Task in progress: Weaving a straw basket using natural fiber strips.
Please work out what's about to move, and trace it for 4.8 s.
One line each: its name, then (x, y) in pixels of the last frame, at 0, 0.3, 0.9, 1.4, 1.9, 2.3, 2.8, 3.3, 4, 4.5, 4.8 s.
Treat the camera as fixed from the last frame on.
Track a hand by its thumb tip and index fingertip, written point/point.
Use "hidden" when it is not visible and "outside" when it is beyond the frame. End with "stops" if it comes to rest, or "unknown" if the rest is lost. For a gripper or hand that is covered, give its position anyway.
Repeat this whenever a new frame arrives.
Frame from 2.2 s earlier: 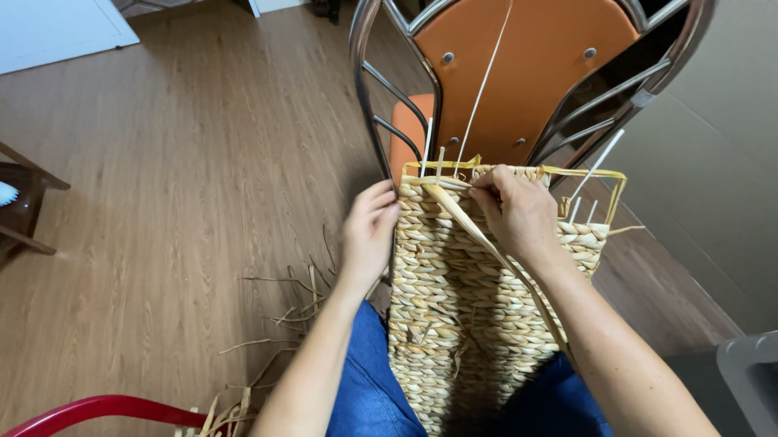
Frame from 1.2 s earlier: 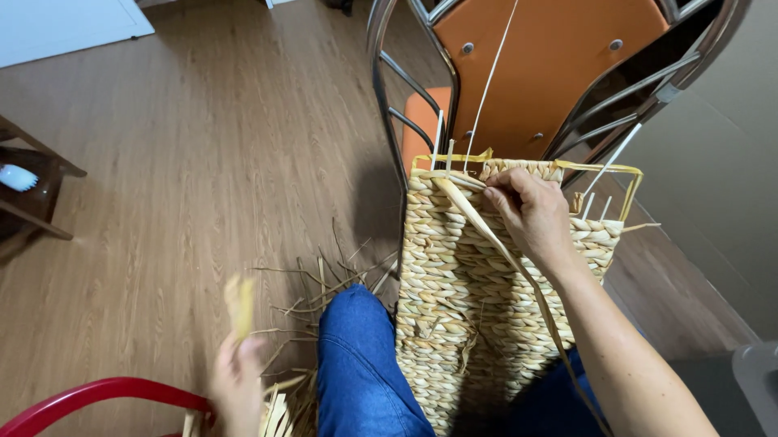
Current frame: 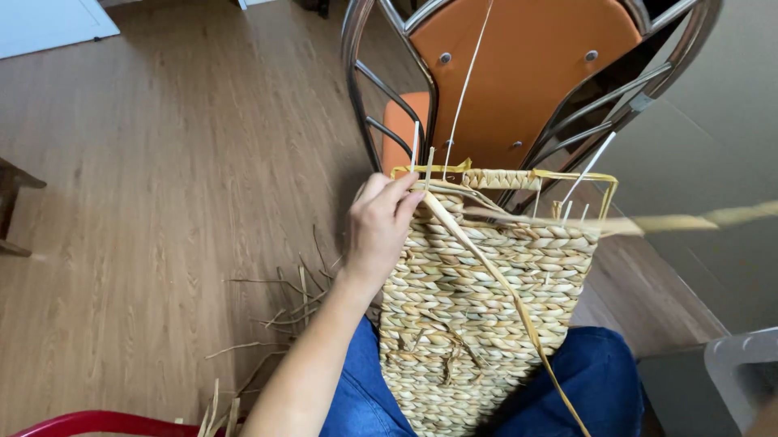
long tapered straw strip: (504, 285) (504, 285) (504, 285) (481, 283) (625, 262) (522, 272) (547, 195) (576, 181) (622, 216) (575, 203) (621, 218)
straw strip with a wide flat end: (520, 325) (689, 327) (610, 230) (623, 250) (557, 103) (586, 143) (557, 302) (515, 264) (527, 221) (582, 186) (604, 190)
left hand: (418, 192)/(414, 179) (428, 183)/(423, 177) (417, 201)/(417, 195) (434, 171)/(429, 166) (441, 174)/(432, 171) (445, 173)/(443, 174) (440, 167)/(448, 164) (449, 167)/(448, 163) (454, 184)/(461, 184) (460, 181)/(447, 177) (458, 186)/(448, 182)

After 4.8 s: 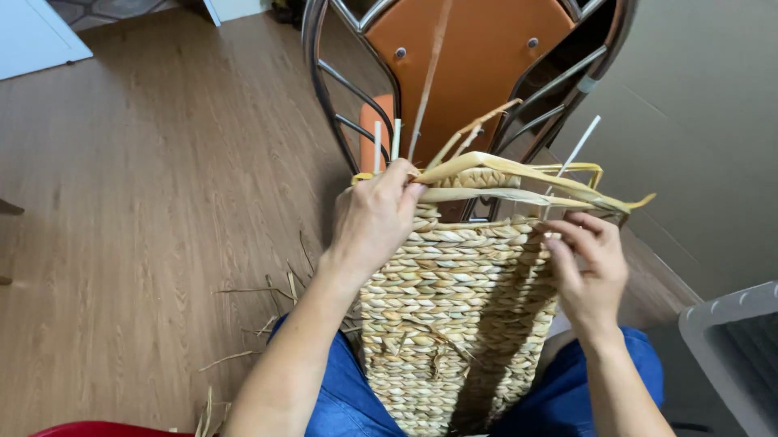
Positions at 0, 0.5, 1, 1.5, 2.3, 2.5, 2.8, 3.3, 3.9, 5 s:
woven straw basket on a wire frame: (459, 301) (457, 323) (458, 321) (446, 312) (453, 306) (451, 303) (448, 305) (450, 306) (447, 304) (441, 302)
long tapered straw strip: (523, 197) (521, 247) (516, 244) (519, 242) (499, 296) (501, 295) (493, 307) (492, 307) (505, 286) (490, 290)
straw strip with a wide flat end: (553, 180) (549, 230) (539, 231) (556, 219) (505, 271) (491, 266) (456, 253) (455, 247) (505, 251) (501, 249)
dark metal scissors: hidden hidden hidden (666, 255) (633, 327) (513, 285) (481, 272) (476, 263) hidden hidden
left hand: (419, 184)/(409, 181) (411, 231)/(402, 219) (414, 225)/(405, 213) (401, 208)/(391, 193) (392, 205)/(398, 201) (394, 205)/(396, 199) (394, 209)/(394, 200) (396, 205)/(385, 190) (408, 201)/(400, 196) (399, 206)/(391, 198)
right hand: (555, 242)/(566, 221) (553, 256)/(548, 253) (535, 268)/(529, 262) (665, 300)/(674, 279) (610, 357)/(594, 290) (509, 334)/(510, 271) (473, 307)/(477, 257) (464, 290)/(468, 241) (571, 214)/(565, 206) (587, 180)/(581, 173)

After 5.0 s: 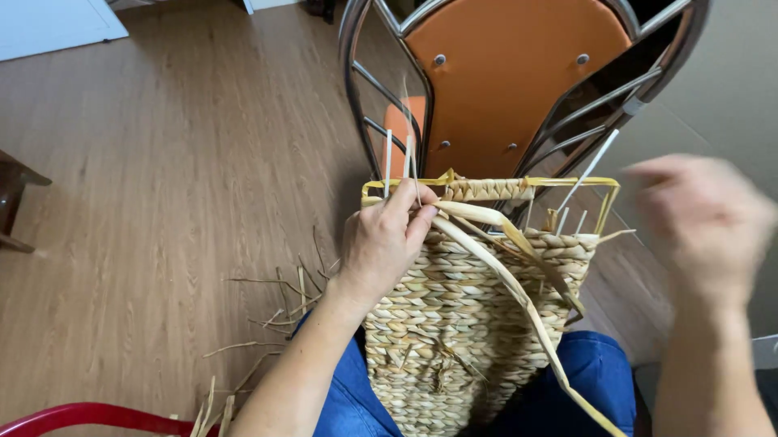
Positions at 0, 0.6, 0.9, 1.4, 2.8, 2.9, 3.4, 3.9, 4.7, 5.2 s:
woven straw basket on a wire frame: (469, 311) (473, 313) (472, 310) (473, 308) (494, 304) (494, 306) (498, 307) (519, 326) (484, 315) (473, 317)
long tapered straw strip: (525, 303) (523, 299) (517, 296) (508, 302) (484, 308) (484, 310) (482, 313) (504, 329) (496, 312) (477, 221)
straw strip with a wide flat end: (537, 261) (516, 148) (445, 212) (457, 207) (437, 175) (452, 170) (495, 218) (504, 237) (247, 152) (309, 295)
left hand: (432, 208)/(425, 200) (433, 219)/(428, 212) (430, 221)/(430, 210) (431, 218)/(423, 207) (431, 228)/(427, 208) (432, 224)/(427, 205) (431, 204)/(418, 201) (467, 252)/(459, 233) (249, 153)/(310, 162) (413, 199)/(410, 188)
right hand: (635, 195)/(629, 188) (554, 175)/(556, 156) (445, 210)/(442, 196) (595, 133)/(583, 137) (479, 195)/(486, 177) (497, 176)/(490, 154) (471, 200)/(457, 198) (507, 233)/(502, 239) (688, 172)/(666, 177) (471, 220)/(481, 218)

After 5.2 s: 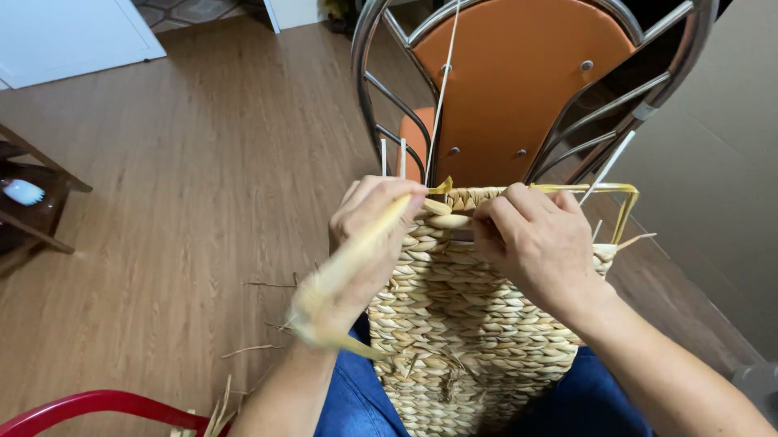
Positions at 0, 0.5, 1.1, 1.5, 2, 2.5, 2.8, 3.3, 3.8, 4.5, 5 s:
long tapered straw strip: (486, 225) (500, 231) (471, 228) (481, 215) (453, 203) (513, 230) (521, 226) (437, 179) (439, 197) (442, 212) (428, 218)
straw strip with a wide flat end: (322, 285) (314, 275) (429, 335) (310, 324) (404, 364) (518, 369) stops
left hand: (423, 201)/(420, 190) (426, 199)/(431, 195) (441, 219)/(450, 208) (413, 211)/(420, 205) (445, 271)/(451, 252) (418, 230)/(431, 212) (419, 207)/(419, 194) (435, 199)/(424, 190) (445, 205)/(421, 202) (465, 229)/(441, 223) (430, 235)/(423, 237)
right hand: (481, 223)/(490, 221) (492, 241)/(491, 220) (463, 234)/(469, 230) (487, 217)/(501, 197) (455, 204)/(464, 184) (451, 212)/(420, 181) (447, 190)/(421, 177) (457, 177)/(444, 161) (463, 178)/(430, 147) (441, 176)/(427, 180) (473, 143)/(465, 128)

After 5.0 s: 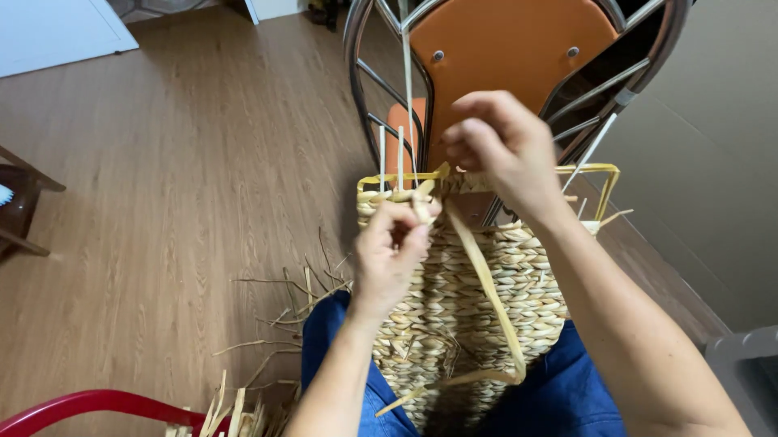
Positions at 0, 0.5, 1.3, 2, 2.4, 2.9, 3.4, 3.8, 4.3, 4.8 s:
long tapered straw strip: (423, 206) (326, 226) (338, 251) (259, 203) (289, 209) (307, 222) (378, 193) (352, 195) (319, 197) (336, 198)
straw strip with a wide flat end: (511, 340) (496, 330) (349, 331) (359, 333) (350, 336) (273, 324) (258, 148) (246, 177) (341, 247) (383, 194)
left hand: (425, 223)/(418, 224) (361, 248)/(362, 226) (408, 181)/(412, 151) (391, 212)/(381, 177) (354, 198)/(342, 198) (375, 199)/(378, 190) (387, 168)/(403, 156) (397, 217)/(397, 207) (349, 203)/(334, 187) (363, 199)/(358, 188)
right hand: (465, 133)/(457, 118) (460, 222)/(444, 206) (427, 178)/(426, 168) (421, 178)/(418, 176) (419, 178)/(426, 169) (437, 173)/(431, 160) (415, 182)/(413, 170) (407, 185)/(407, 176) (407, 176)/(411, 171) (398, 194)/(390, 173)

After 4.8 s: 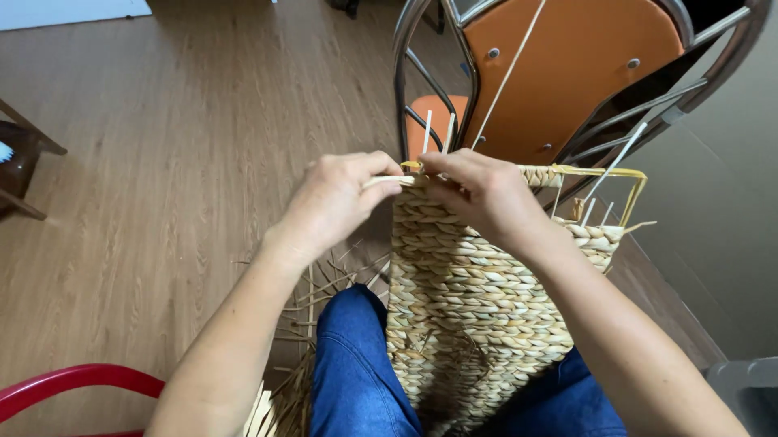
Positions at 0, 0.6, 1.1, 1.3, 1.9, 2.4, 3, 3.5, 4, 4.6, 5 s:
long tapered straw strip: (371, 182) (307, 166) (304, 197) (352, 236) (331, 249) (365, 238) (395, 227) (396, 238) stops
straw strip with a wide flat end: (419, 182) (366, 201) (324, 216) (366, 189) (340, 181) (312, 86) (331, 159) (338, 176) (444, 211) (371, 192) (276, 167)
left hand: (399, 185)/(394, 173) (413, 160)/(416, 146) (404, 186)/(398, 176) (381, 188)/(376, 200) (379, 180)/(379, 170) (406, 204)/(395, 197) (399, 183)/(409, 185) (410, 180)/(422, 181) (403, 180)/(419, 176) (340, 175)/(352, 175) (278, 135)/(306, 134)
right hand: (435, 183)/(430, 161) (432, 167)/(436, 155) (426, 181)/(413, 171) (424, 171)/(428, 163) (408, 185)/(401, 164) (413, 169)/(417, 154) (425, 193)/(418, 172) (435, 166)/(433, 147) (429, 181)/(413, 171) (450, 165)/(430, 158) (388, 150)/(378, 145)

